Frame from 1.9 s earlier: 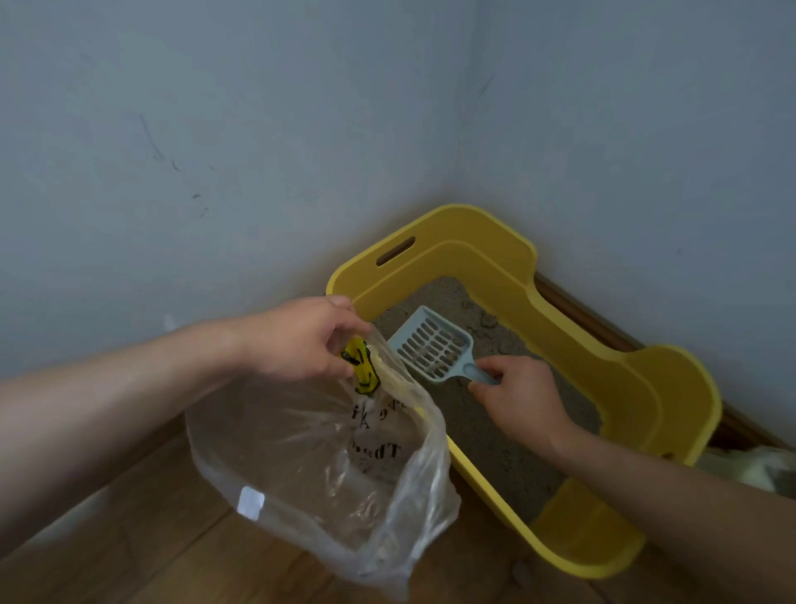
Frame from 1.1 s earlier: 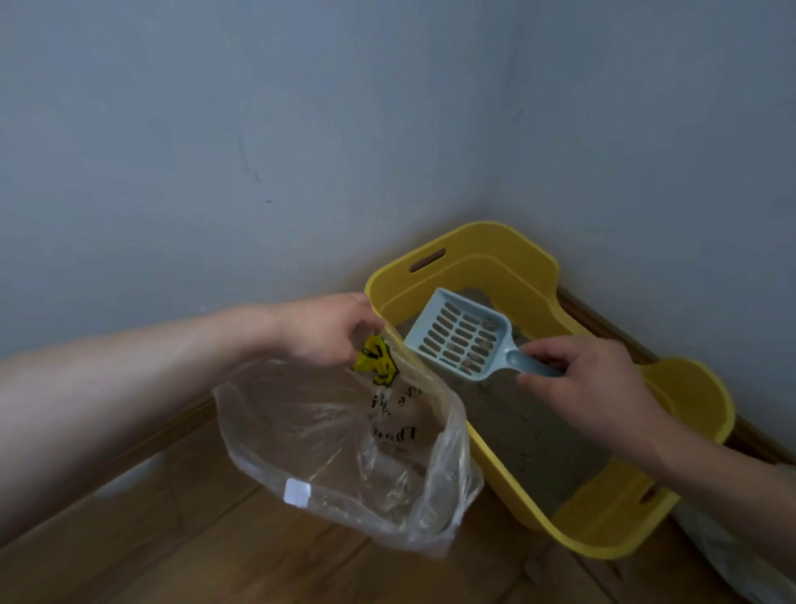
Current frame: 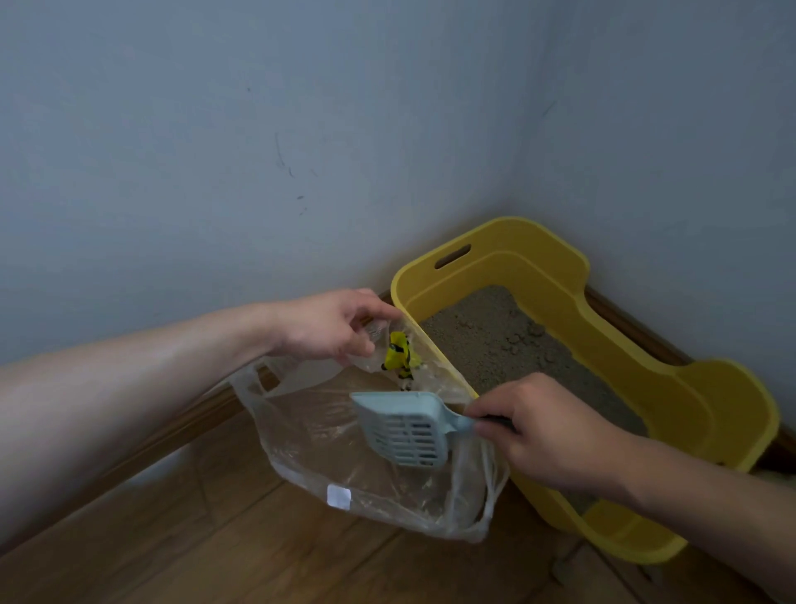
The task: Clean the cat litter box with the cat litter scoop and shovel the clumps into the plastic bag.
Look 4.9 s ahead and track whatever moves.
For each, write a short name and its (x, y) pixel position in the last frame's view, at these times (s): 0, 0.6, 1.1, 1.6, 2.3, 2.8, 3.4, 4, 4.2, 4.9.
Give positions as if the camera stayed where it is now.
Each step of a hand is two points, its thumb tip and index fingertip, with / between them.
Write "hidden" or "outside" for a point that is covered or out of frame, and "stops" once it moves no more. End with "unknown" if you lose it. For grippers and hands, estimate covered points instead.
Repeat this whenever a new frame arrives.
light blue slotted litter scoop: (419, 426) (436, 404) (514, 366) (583, 424) (544, 406) (499, 351) (476, 331) (495, 331) (503, 334) (505, 346)
clear plastic bag with yellow smiley: (371, 438) (375, 437) (387, 425) (388, 426) (396, 422) (398, 418) (400, 419) (396, 418) (395, 422) (389, 433)
left hand: (373, 346)/(405, 317) (366, 349)/(403, 316) (378, 342)/(412, 310) (391, 340)/(424, 305) (409, 342)/(437, 308) (403, 345)/(431, 320) (405, 340)/(434, 321) (398, 343)/(424, 310) (393, 343)/(420, 309) (386, 348)/(410, 308)
right hand: (469, 417)/(461, 422) (496, 410)/(485, 411) (559, 392)/(557, 377) (619, 428)/(627, 438) (574, 423)/(567, 418) (518, 364)/(513, 365) (494, 347)/(497, 335) (523, 357)/(521, 341) (533, 360)/(531, 345) (551, 371)/(545, 350)

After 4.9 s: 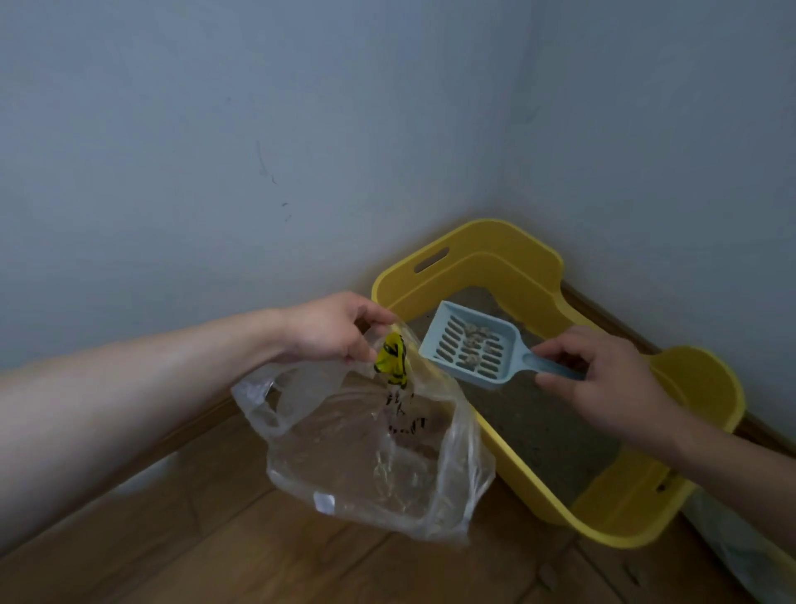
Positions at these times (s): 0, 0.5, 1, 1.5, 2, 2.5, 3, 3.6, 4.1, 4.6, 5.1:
light blue slotted litter scoop: (488, 350) (426, 438) (399, 411) (405, 408) (435, 388) (526, 368) (571, 386) (546, 360) (516, 333) (499, 317) (489, 309)
clear plastic bag with yellow smiley: (373, 438) (362, 436) (361, 444) (361, 441) (363, 435) (376, 427) (392, 429) (387, 431) (388, 424) (381, 415) (383, 415)
left hand: (370, 353)/(395, 313) (362, 357)/(386, 316) (354, 362)/(382, 325) (352, 358)/(378, 319) (356, 353)/(383, 319) (379, 350)/(408, 316) (414, 349)/(441, 316) (407, 350)/(434, 327) (408, 346)/(434, 322) (397, 349)/(432, 340) (394, 353)/(428, 335)
right hand: (533, 375)/(527, 354) (479, 433)/(461, 416) (440, 407)/(440, 414) (446, 403)/(443, 414) (491, 399)/(486, 400) (563, 388)/(554, 370) (605, 393)/(607, 398) (573, 362)/(579, 370) (538, 339)/(538, 350) (517, 326)/(513, 325) (505, 320)/(506, 304)

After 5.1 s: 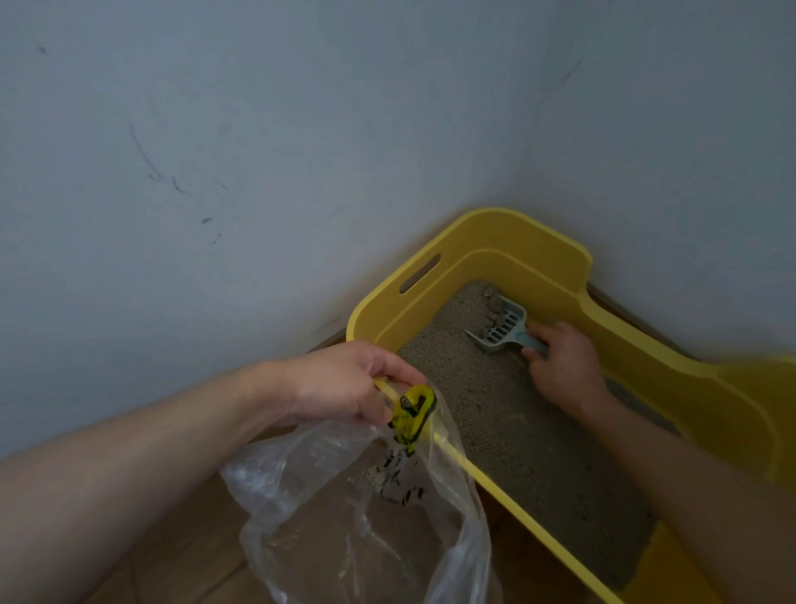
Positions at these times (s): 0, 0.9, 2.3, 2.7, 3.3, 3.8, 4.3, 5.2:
light blue slotted litter scoop: (507, 329) (512, 344) (537, 381) (513, 440) (431, 565) (408, 518) (442, 456) (469, 348)
clear plastic bag with yellow smiley: (367, 513) (364, 518) (365, 541) (362, 547) (359, 551) (359, 546) (358, 537) (361, 525)
left hand: (382, 417)/(428, 387) (368, 401)/(412, 369) (353, 432)/(396, 377) (340, 434)/(381, 376) (333, 440)/(366, 381) (333, 431)/(366, 376) (319, 428)/(356, 373) (341, 418)/(376, 366)
right hand: (528, 344)/(529, 322) (550, 372)/(548, 342) (591, 417)/(582, 382) (589, 471)/(576, 441) (511, 560)/(481, 526) (476, 503)/(459, 495) (531, 458)/(527, 478) (498, 383)/(498, 383)

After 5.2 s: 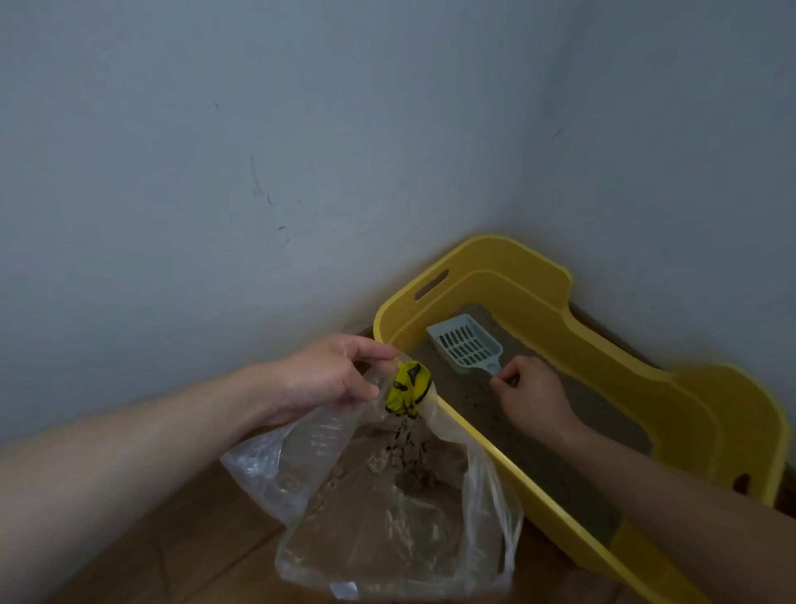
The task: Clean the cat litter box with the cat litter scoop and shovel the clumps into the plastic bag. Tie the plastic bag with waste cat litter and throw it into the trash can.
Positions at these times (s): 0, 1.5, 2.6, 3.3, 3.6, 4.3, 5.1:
light blue slotted litter scoop: (471, 349) (464, 375) stops
clear plastic bag with yellow smiley: (386, 483) (383, 493) (371, 508) (364, 497) (363, 495) (321, 551) (346, 501)
left hand: (370, 395)/(399, 355) (374, 401)/(402, 359) (329, 440)/(354, 339) (330, 378)/(334, 386) (329, 381)/(337, 388) (335, 403)/(346, 401) (342, 341)/(346, 372)
right hand: (495, 380)/(495, 379) (480, 392)/(488, 377) (470, 500)/(480, 490) (461, 509)/(451, 465) (459, 462)/(446, 450) (305, 530)/(342, 547) (379, 328)/(367, 302)

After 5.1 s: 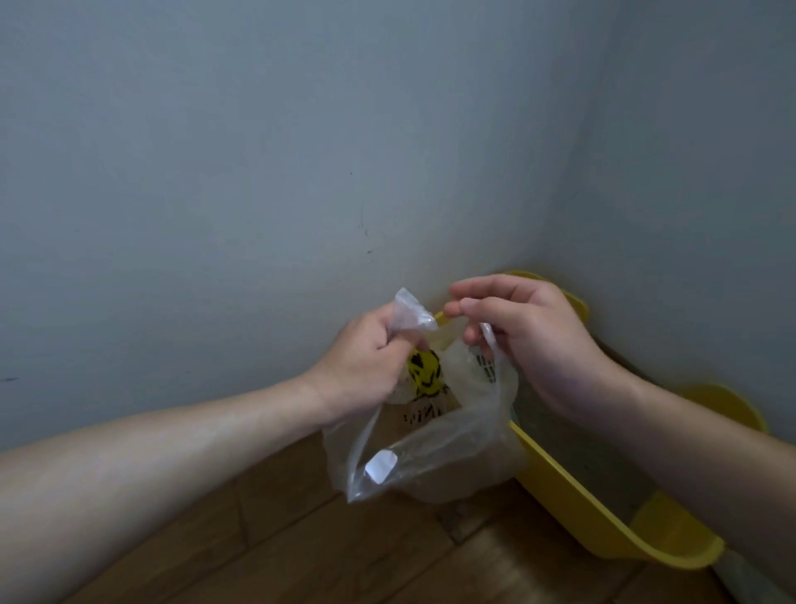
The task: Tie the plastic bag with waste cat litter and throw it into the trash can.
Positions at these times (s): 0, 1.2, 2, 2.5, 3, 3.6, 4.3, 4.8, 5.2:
clear plastic bag with yellow smiley: (425, 417) (421, 413) (434, 451) (440, 453) (433, 453) (436, 454) (424, 439) (423, 429) (426, 420)
left hand: (425, 320)/(424, 343) (438, 257)/(447, 287) (460, 312)/(451, 327) (448, 347)/(444, 332) (466, 354)/(448, 359) (451, 363)/(434, 360) (446, 347)/(450, 367) (437, 349)/(434, 356) (357, 348)/(340, 361)
right hand: (456, 307)/(447, 293) (457, 367)/(451, 341) (453, 322)/(454, 368) (431, 352)/(436, 342) (451, 318)/(445, 341) (442, 346)/(445, 354) (439, 361)/(435, 345) (452, 340)/(447, 351) (508, 344)/(508, 361)

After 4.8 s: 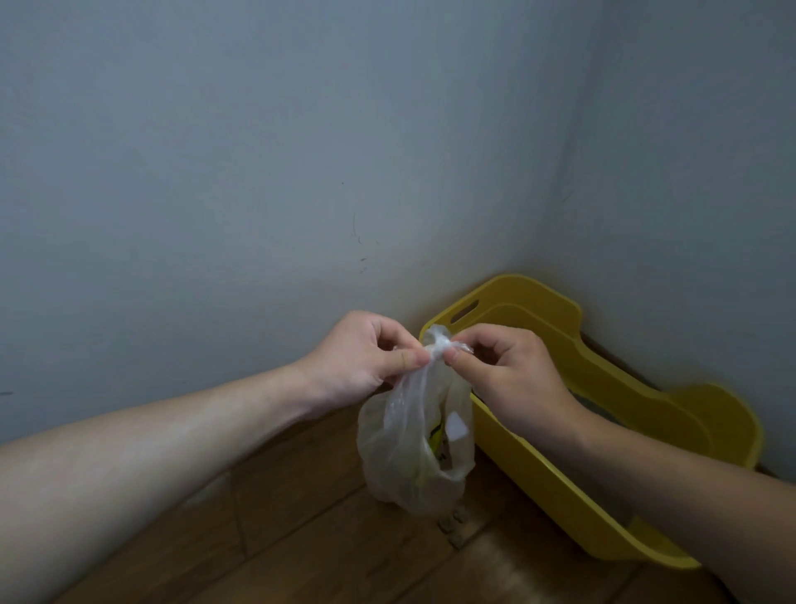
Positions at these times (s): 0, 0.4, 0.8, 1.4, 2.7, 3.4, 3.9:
clear plastic bag with yellow smiley: (417, 433) (421, 425) (408, 427) (411, 436) (425, 431) (427, 423) (428, 361)
left hand: (429, 354)/(426, 361) (352, 355)/(335, 368) (320, 377)/(308, 387) (316, 375)/(306, 386) (426, 336)/(445, 322) (453, 344)/(449, 314) (463, 376)/(433, 284)
right hand: (443, 344)/(439, 356) (501, 347)/(502, 364) (532, 372)/(532, 387) (534, 365)/(529, 373) (472, 341)/(469, 322) (428, 327)/(427, 313) (428, 251)/(413, 240)

